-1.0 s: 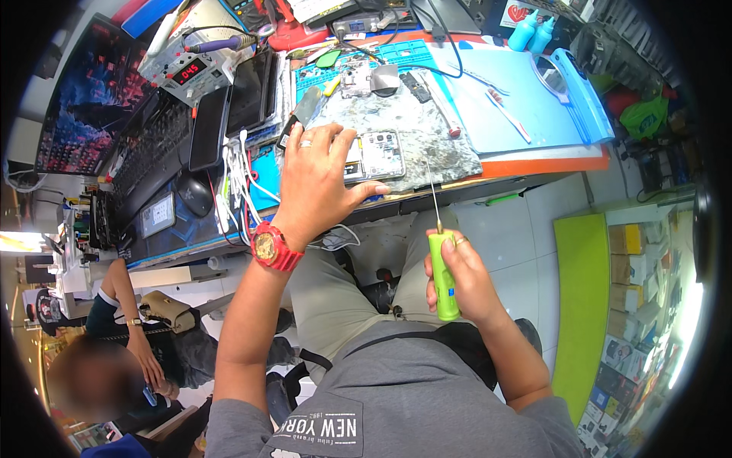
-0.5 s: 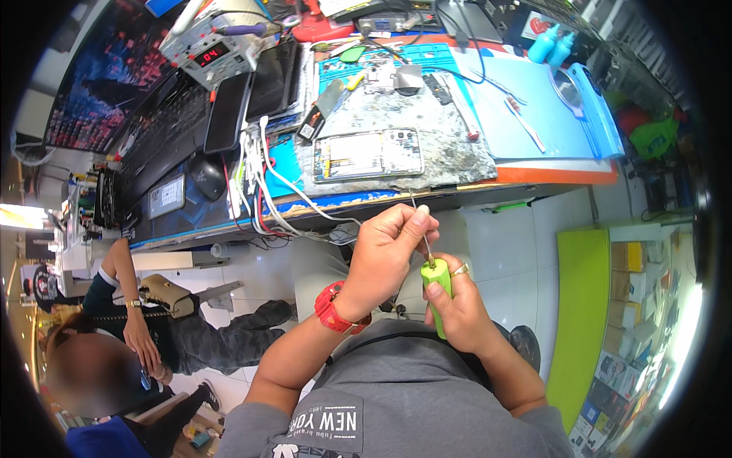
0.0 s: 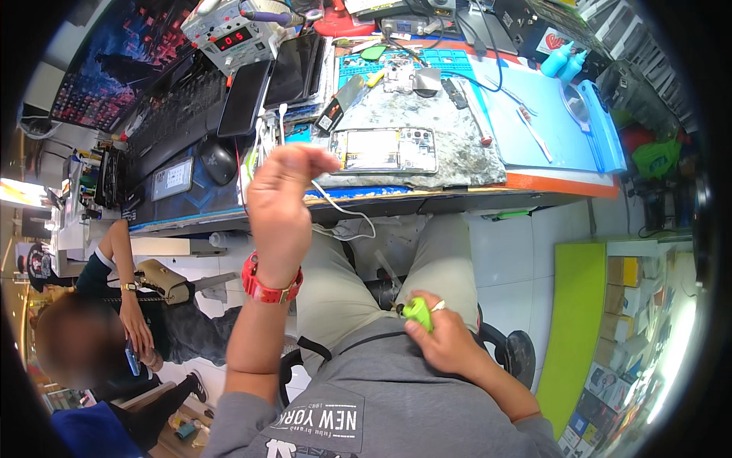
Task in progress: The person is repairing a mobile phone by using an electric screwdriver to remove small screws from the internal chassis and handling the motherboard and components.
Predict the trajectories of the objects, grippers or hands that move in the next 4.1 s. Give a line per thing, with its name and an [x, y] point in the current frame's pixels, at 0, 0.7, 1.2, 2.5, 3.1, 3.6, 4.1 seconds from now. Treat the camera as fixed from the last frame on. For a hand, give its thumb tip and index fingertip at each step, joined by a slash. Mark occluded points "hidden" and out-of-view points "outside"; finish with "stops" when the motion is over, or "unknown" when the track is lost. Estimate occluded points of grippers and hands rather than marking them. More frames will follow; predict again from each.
green electric screwdriver: [416, 311] [427, 271] [407, 270] [412, 271] stops
left hand: [297, 155]/[320, 157] [385, 181]/[381, 161] [386, 178]/[377, 165] [392, 177]/[378, 167] [395, 177]/[378, 166] [399, 178]/[377, 167] [401, 177]/[372, 170]
right hand: [409, 322]/[416, 291] [423, 252]/[418, 240] [403, 243]/[396, 241] [411, 241]/[401, 239] [414, 242]/[404, 238] stops

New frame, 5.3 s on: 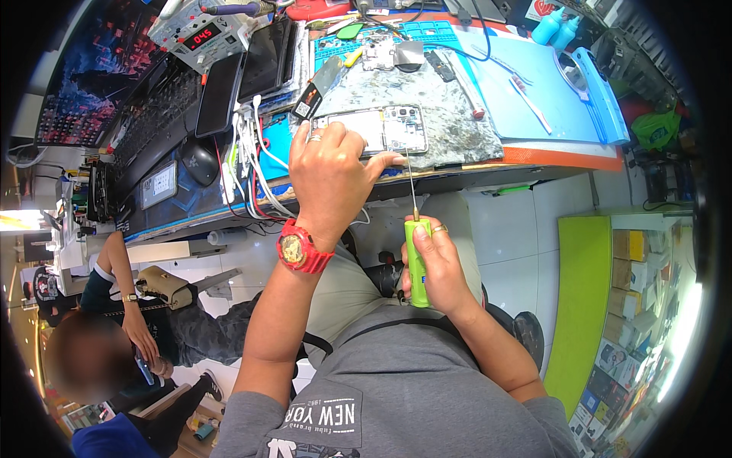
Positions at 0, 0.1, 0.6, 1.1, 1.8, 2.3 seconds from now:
left hand: [398, 160]/[356, 154] [397, 160]/[356, 155] [399, 160]/[357, 153] [402, 161]/[358, 154] [405, 160]/[359, 154] [395, 157]/[378, 144]

